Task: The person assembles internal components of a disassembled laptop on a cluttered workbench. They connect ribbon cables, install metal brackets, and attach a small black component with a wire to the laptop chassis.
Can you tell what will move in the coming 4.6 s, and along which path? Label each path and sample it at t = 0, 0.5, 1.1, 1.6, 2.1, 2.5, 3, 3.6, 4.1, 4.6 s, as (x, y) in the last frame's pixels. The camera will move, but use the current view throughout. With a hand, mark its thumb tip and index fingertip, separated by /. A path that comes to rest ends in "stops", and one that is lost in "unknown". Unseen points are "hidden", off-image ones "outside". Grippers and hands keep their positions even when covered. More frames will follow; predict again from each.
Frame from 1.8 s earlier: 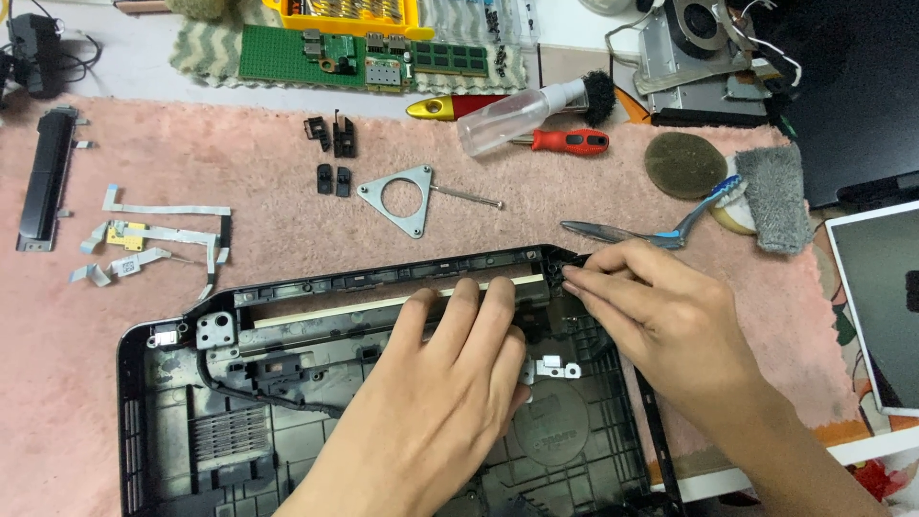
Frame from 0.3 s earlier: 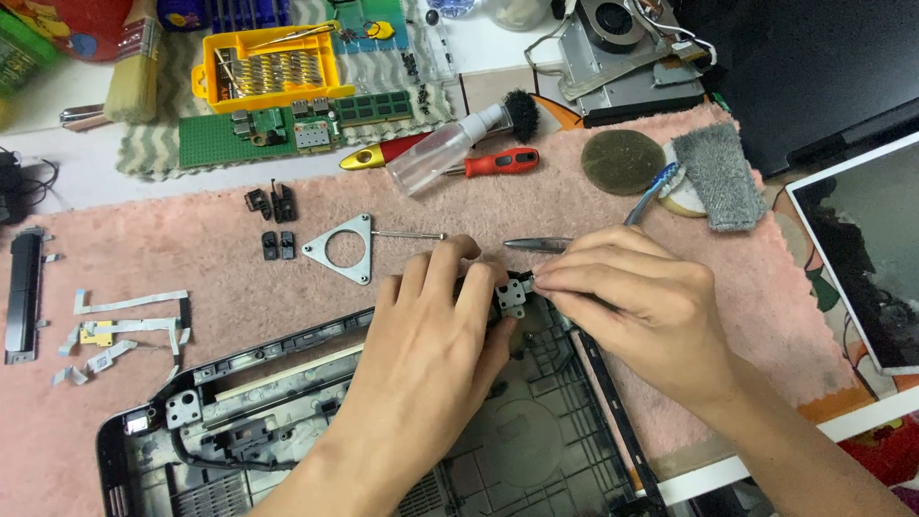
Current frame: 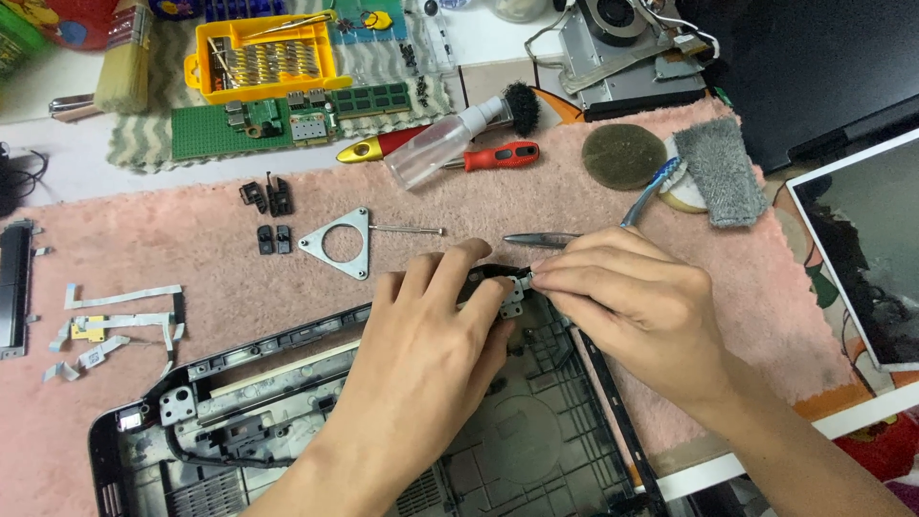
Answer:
left hand: (506, 326)/(498, 291) (488, 345)/(499, 302) (491, 338)/(497, 308) (500, 338)/(505, 301) (508, 331)/(504, 303) (505, 334)/(506, 300) (472, 338)/(511, 287) (491, 334)/(512, 287) (505, 359)/(500, 321) (503, 349)/(491, 323)
right hand: (543, 281)/(536, 282) (537, 286)/(527, 277) (533, 292)/(524, 279) (543, 273)/(531, 249) (567, 276)/(556, 258) (564, 288)/(548, 270) (551, 308)/(544, 298) (560, 286)/(551, 275) (542, 331)/(520, 314) (539, 333)/(518, 311)

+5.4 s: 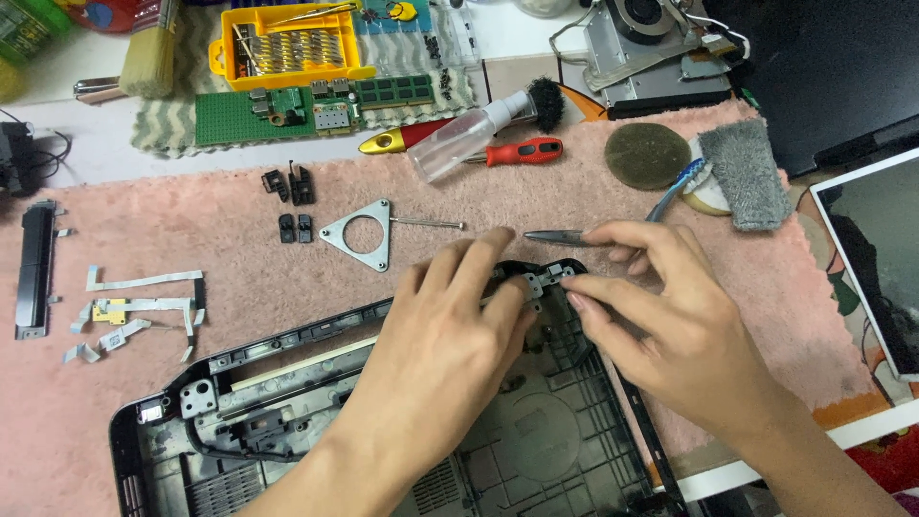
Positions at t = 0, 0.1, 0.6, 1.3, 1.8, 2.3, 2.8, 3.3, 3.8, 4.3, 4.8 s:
silver metal hinge bracket: (544, 280) (543, 281) (555, 278) (549, 280) (538, 285) (533, 289) (534, 289) (549, 277) (543, 283) (548, 277) (543, 321)
left hand: (530, 316)/(513, 291) (527, 305)/(506, 285) (504, 297)/(504, 299) (532, 307)/(508, 290) (366, 371)/(367, 336) (454, 424)/(449, 394) (537, 388)/(512, 325) (557, 370)/(525, 313) (546, 363)/(517, 327) (506, 312)/(506, 289) (531, 355)/(495, 339)
right hand: (584, 296)/(570, 283) (582, 287)/(571, 273) (603, 276)/(593, 264) (596, 291)/(587, 282) (565, 347)/(535, 316) (555, 351)/(528, 326) (550, 348)/(524, 316) (584, 337)/(554, 313) (584, 332)/(563, 314) (588, 298)/(576, 289) (615, 281)/(605, 263)

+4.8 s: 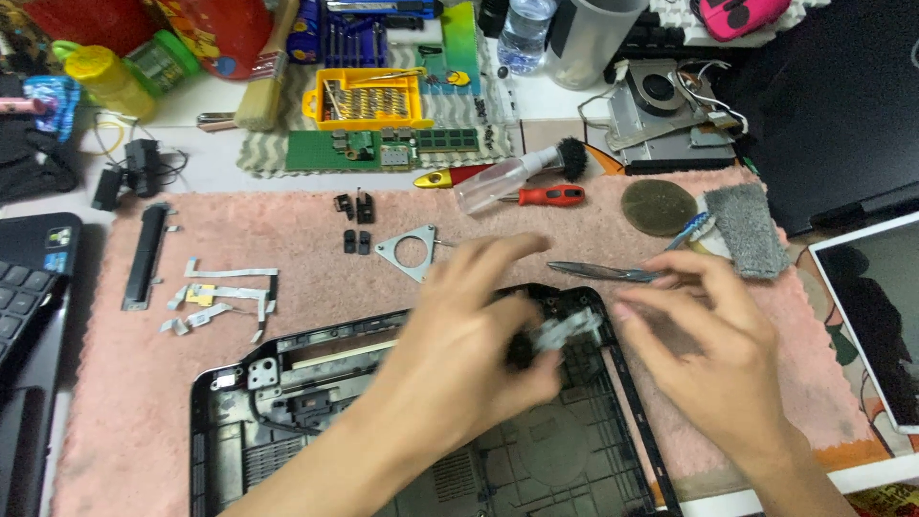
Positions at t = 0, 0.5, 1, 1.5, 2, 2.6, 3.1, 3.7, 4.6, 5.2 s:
silver metal hinge bracket: (564, 330) (474, 393) (469, 390) (465, 389) (466, 390) (468, 390) (470, 392) (468, 389) (562, 315) (560, 303)
left hand: (553, 358)/(523, 343) (467, 415)/(448, 393) (460, 409)/(444, 390) (459, 410)/(440, 389) (460, 409)/(441, 390) (463, 409)/(444, 388) (468, 414)/(448, 390) (467, 410)/(443, 382) (554, 332)/(529, 317) (550, 320)/(529, 309)
right hand: (627, 308)/(619, 292) (564, 339)/(556, 317) (579, 308)/(568, 289) (562, 322)/(556, 312) (550, 327)/(545, 313) (562, 333)/(556, 320) (553, 331)/(547, 324) (555, 334)/(545, 323) (592, 318)/(582, 310) (580, 303)/(575, 294)

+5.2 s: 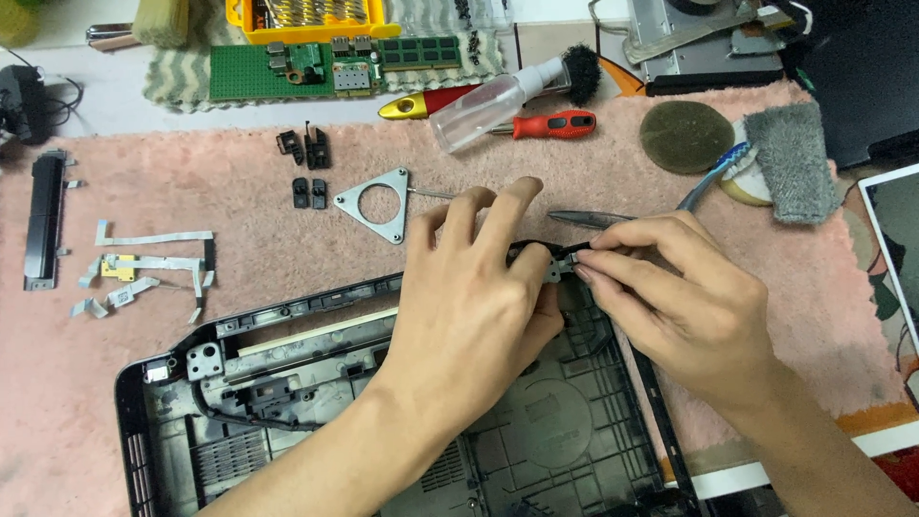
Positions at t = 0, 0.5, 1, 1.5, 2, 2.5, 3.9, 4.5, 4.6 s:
left hand: (550, 288)/(524, 275) (551, 285)/(533, 258) (561, 285)/(546, 254) (558, 288)/(544, 257) (559, 285)/(540, 260) (558, 289)/(547, 263) (551, 303)/(528, 261) (492, 358)/(492, 337) (469, 373)/(471, 336)
right hand: (588, 267)/(582, 256) (591, 256)/(588, 247) (598, 257)/(598, 248) (588, 268)/(596, 250) (589, 260)/(596, 250) (586, 259)/(587, 253) (573, 296)/(550, 275) (548, 287)/(588, 315) (547, 288)/(579, 312)

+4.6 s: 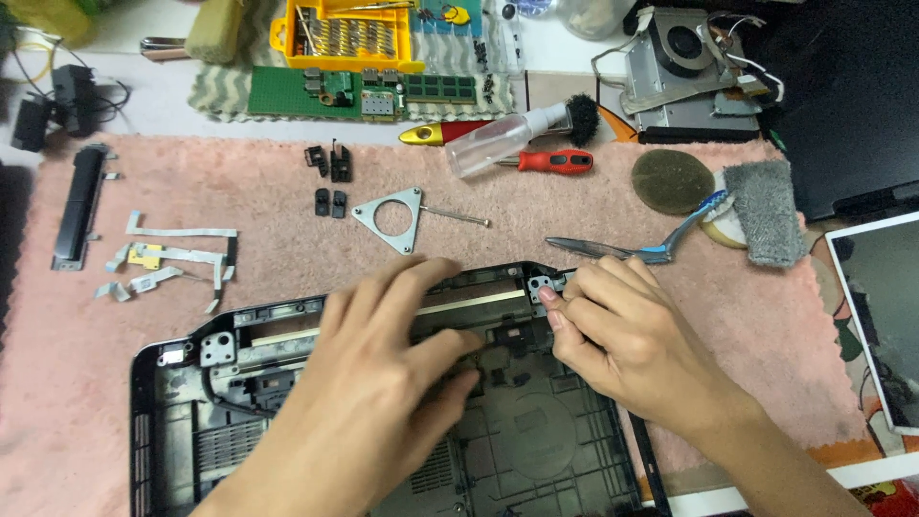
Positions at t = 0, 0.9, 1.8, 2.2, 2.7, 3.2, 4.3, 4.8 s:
black laptop bottom chassis: (391, 419) (424, 428) (375, 445) (377, 430) stops
black power cable with white connector: (256, 411) (256, 411) (256, 411) (243, 400) (233, 382) (226, 386) (232, 383) (250, 377)
left hand: (471, 376)/(475, 342) (155, 453)/(121, 365) (125, 435)/(137, 415) (136, 465)/(149, 436) (125, 468)/(146, 426) (135, 465)/(153, 419) (142, 466)/(148, 423) (191, 473)/(182, 412)
right hand: (546, 305)/(573, 329) (612, 337)/(606, 292) (540, 328)/(533, 284) (289, 487)/(256, 443) (262, 405)/(227, 392) (227, 387)/(189, 383) (258, 413)/(222, 388) (298, 390)/(264, 377)

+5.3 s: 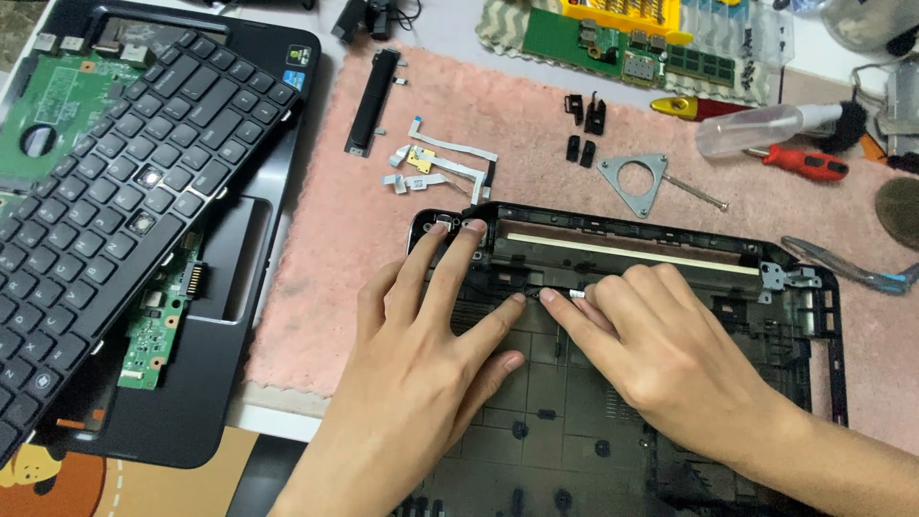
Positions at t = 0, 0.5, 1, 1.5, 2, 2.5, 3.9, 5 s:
black power cable with white connector: (517, 292) (530, 296) (523, 295) (531, 297) (542, 295) (540, 292) (481, 296) hidden
black speaker assembly with wire: (366, 17) (366, 17) (366, 17) (366, 17) (366, 17) (366, 17) (366, 17) (608, 318)
left hand: (520, 354)/(519, 298) (520, 353)/(527, 300) (522, 358)/(530, 301) (531, 358)/(538, 299) (546, 363)/(556, 294) (533, 353)/(545, 292) (421, 257)/(407, 253) (613, 379)/(573, 295)
right hand: (579, 324)/(548, 287) (561, 380)/(545, 350) (587, 344)/(570, 324) (590, 323)/(567, 301) (583, 327)/(563, 295) (576, 299)/(576, 295) (379, 35)/outside (643, 348)/(629, 270)

